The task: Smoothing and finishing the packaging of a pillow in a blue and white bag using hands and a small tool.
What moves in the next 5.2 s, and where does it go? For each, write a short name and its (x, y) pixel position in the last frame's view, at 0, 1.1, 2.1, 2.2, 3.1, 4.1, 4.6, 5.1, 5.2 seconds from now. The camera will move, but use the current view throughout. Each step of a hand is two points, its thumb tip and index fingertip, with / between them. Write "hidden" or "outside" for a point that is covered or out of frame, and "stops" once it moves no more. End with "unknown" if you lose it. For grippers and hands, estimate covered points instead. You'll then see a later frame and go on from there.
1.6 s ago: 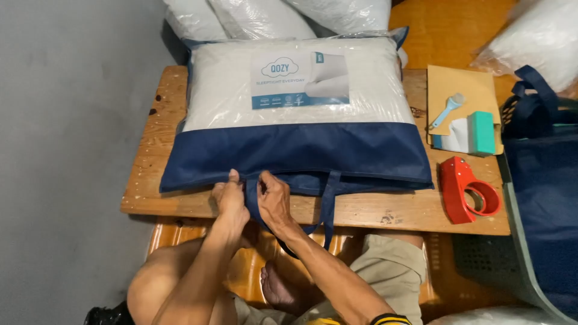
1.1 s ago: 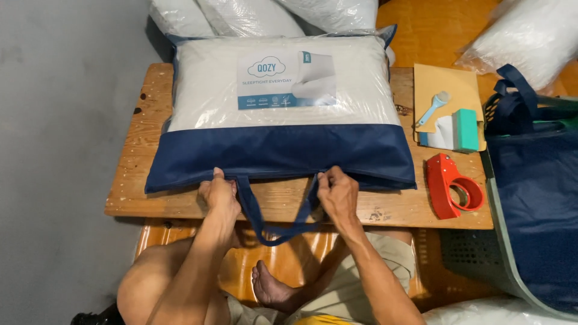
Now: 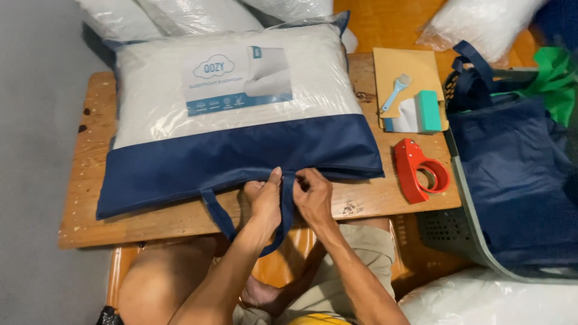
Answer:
pillow in blue and white bag: (238, 114) (236, 122) (239, 141) (240, 140) (243, 131) (240, 133) stops
teal block brush: (428, 111) (428, 111) (428, 111) (431, 107) (281, 79) (270, 73) (308, 55) (312, 52) (307, 66)
left hand: (279, 170)/(273, 183) (276, 174)/(267, 185) (302, 195)/(304, 202) (301, 194)/(307, 201) (262, 116)/(241, 80) (265, 130)/(222, 87) (268, 137)/(225, 93) (263, 137)/(229, 92) (263, 139)/(235, 94)
right hand: (294, 177)/(295, 175) (332, 184)/(329, 187) (445, 124)/(445, 120) (424, 120)/(432, 114) (292, 97)/(286, 87) (277, 98)/(272, 75) (313, 74)/(312, 58) (323, 70)/(315, 43) (319, 77)/(305, 55)

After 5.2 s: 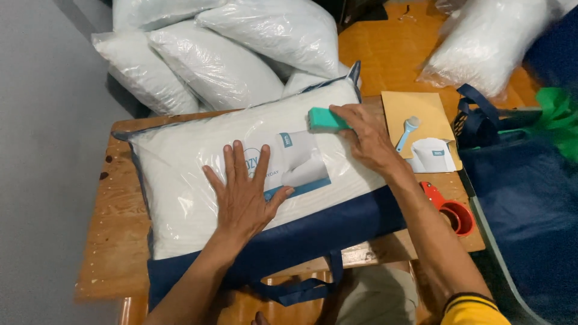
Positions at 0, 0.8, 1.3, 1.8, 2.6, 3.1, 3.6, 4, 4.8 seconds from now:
pillow in blue and white bag: (266, 188) (266, 188) (263, 186) (260, 186) (265, 181) (264, 182) (262, 184) (262, 184) (247, 188)
teal block brush: (329, 119) (254, 119) (233, 115) (267, 114) (366, 82) (346, 75) (278, 116) (335, 119) (344, 120)
left hand: (289, 190)/(261, 147) (296, 192)/(253, 146) (295, 200)/(252, 154) (294, 201)/(252, 153) (293, 200)/(251, 151) (292, 199)/(252, 150) (296, 204)/(236, 150) (297, 204)/(247, 148) (281, 186)/(228, 141)
right hand: (341, 129)/(328, 111) (264, 134)/(255, 118) (243, 132)/(236, 118) (283, 125)/(266, 112) (370, 98)/(374, 74) (351, 87)/(350, 67) (284, 135)/(285, 112) (340, 137)/(341, 116) (344, 128)/(345, 122)

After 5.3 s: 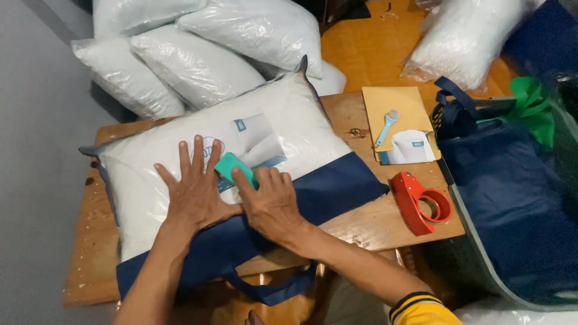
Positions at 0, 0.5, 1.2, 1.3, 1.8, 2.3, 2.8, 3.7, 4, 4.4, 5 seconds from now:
teal block brush: (234, 170) (335, 138) (308, 150) (338, 145) (338, 133) (338, 129) (278, 191) (331, 191) (336, 165) (344, 162) (359, 179)
left hand: (255, 206)/(217, 142) (264, 209)/(219, 143) (256, 217)/(221, 140) (258, 220)/(222, 141) (259, 220)/(222, 143) (261, 224)/(223, 145) (255, 221)/(220, 144) (266, 210)/(223, 144) (267, 209)/(223, 142) (265, 211)/(223, 144) (249, 212)/(222, 136)
right hand: (244, 190)/(232, 169) (335, 142)/(336, 139) (309, 171)/(311, 150) (334, 161)/(344, 140) (338, 146)/(342, 130) (340, 137)/(341, 127) (283, 207)/(291, 184) (318, 206)/(339, 184) (330, 180)/(335, 157) (335, 176)/(350, 147) (354, 187)/(369, 163)

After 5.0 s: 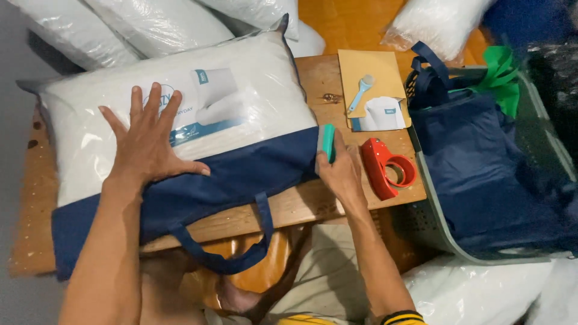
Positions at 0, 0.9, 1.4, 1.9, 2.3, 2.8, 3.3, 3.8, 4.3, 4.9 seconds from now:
pillow in blue and white bag: (181, 135) (191, 130) (191, 130) (190, 135) (188, 134) (193, 136) (193, 130) (197, 125) stops
teal block brush: (328, 144) (339, 162) (320, 176) (337, 151) (340, 168) (300, 142) (204, 215) (167, 199) (288, 123) (158, 207)
left hand: (210, 175)/(178, 91) (232, 132)/(188, 79) (235, 134)/(188, 79) (234, 135)/(186, 81) (230, 135)/(183, 77) (98, 148)/(58, 145) (106, 156)/(67, 166) (108, 152)/(85, 167) (112, 152)/(86, 166) (101, 158)/(88, 171)
right hand: (323, 151)/(339, 128) (355, 166)/(330, 154) (330, 178)/(310, 170) (333, 155)/(350, 128) (337, 175)/(350, 158) (293, 154)/(309, 129) (217, 222)/(198, 203) (180, 215)/(171, 186) (281, 138)/(296, 116) (172, 220)/(161, 193)

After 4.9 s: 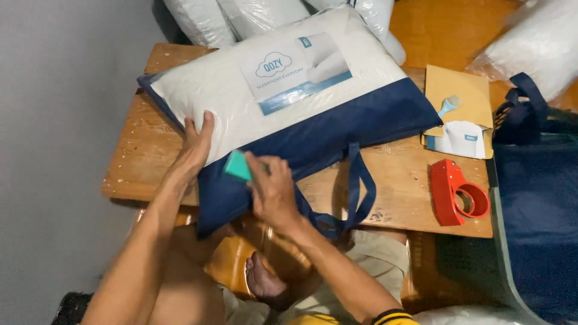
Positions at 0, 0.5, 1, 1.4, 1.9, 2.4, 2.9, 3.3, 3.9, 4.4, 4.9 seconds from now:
pillow in blue and white bag: (287, 105) (287, 106) (285, 107) (282, 107) (286, 111) (290, 110) (289, 108) (291, 108) (290, 107) (292, 108) (282, 119)
teal block brush: (240, 166) (292, 156) (293, 155) (294, 156) (223, 221) (205, 224) (235, 192) (257, 176) (195, 201) (210, 216) (365, 103)
left hand: (209, 110)/(188, 120) (216, 117)/(185, 121) (217, 118)/(186, 121) (196, 147)/(198, 156) (201, 159)/(210, 164) (191, 166)/(192, 169) (198, 197)/(205, 197) (205, 206)/(203, 199) (210, 211)/(208, 200) (158, 214)/(208, 190) (228, 202)/(227, 188)
right hand: (248, 181)/(247, 155) (298, 170)/(303, 147) (296, 167)/(304, 145) (297, 168)/(306, 146) (231, 226)/(219, 206) (217, 231)/(202, 215) (249, 204)/(244, 187) (257, 188)/(275, 170) (207, 214)/(198, 188) (227, 243)/(218, 216) (353, 124)/(370, 100)

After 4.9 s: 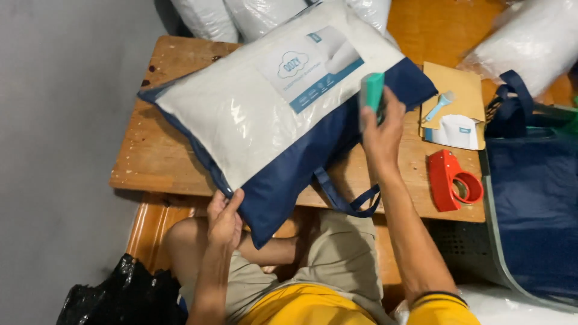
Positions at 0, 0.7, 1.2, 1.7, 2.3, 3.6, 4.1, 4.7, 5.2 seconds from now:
pillow in blue and white bag: (291, 110) (294, 122) (288, 123) (288, 127) (288, 128) (298, 130) (299, 125) (297, 125) (293, 129)
teal block brush: (372, 94) (310, 98) (342, 63) (286, 67) (259, 95) (252, 47) (236, 44) (226, 75) (264, 31)
left hand: (241, 190)/(238, 178) (277, 214)/(270, 213) (243, 180)/(240, 182) (262, 203)/(250, 220) (246, 193)/(224, 178) (265, 183)/(250, 173) (263, 182)/(249, 172) (266, 181)/(250, 171) (256, 183)/(238, 171)
right hand: (361, 113)/(376, 91) (314, 113)/(324, 112) (337, 83)/(344, 59) (296, 81)/(296, 83) (278, 114)/(269, 98) (259, 68)/(260, 60) (232, 38)/(243, 41) (226, 79)/(234, 78) (272, 49)/(273, 38)

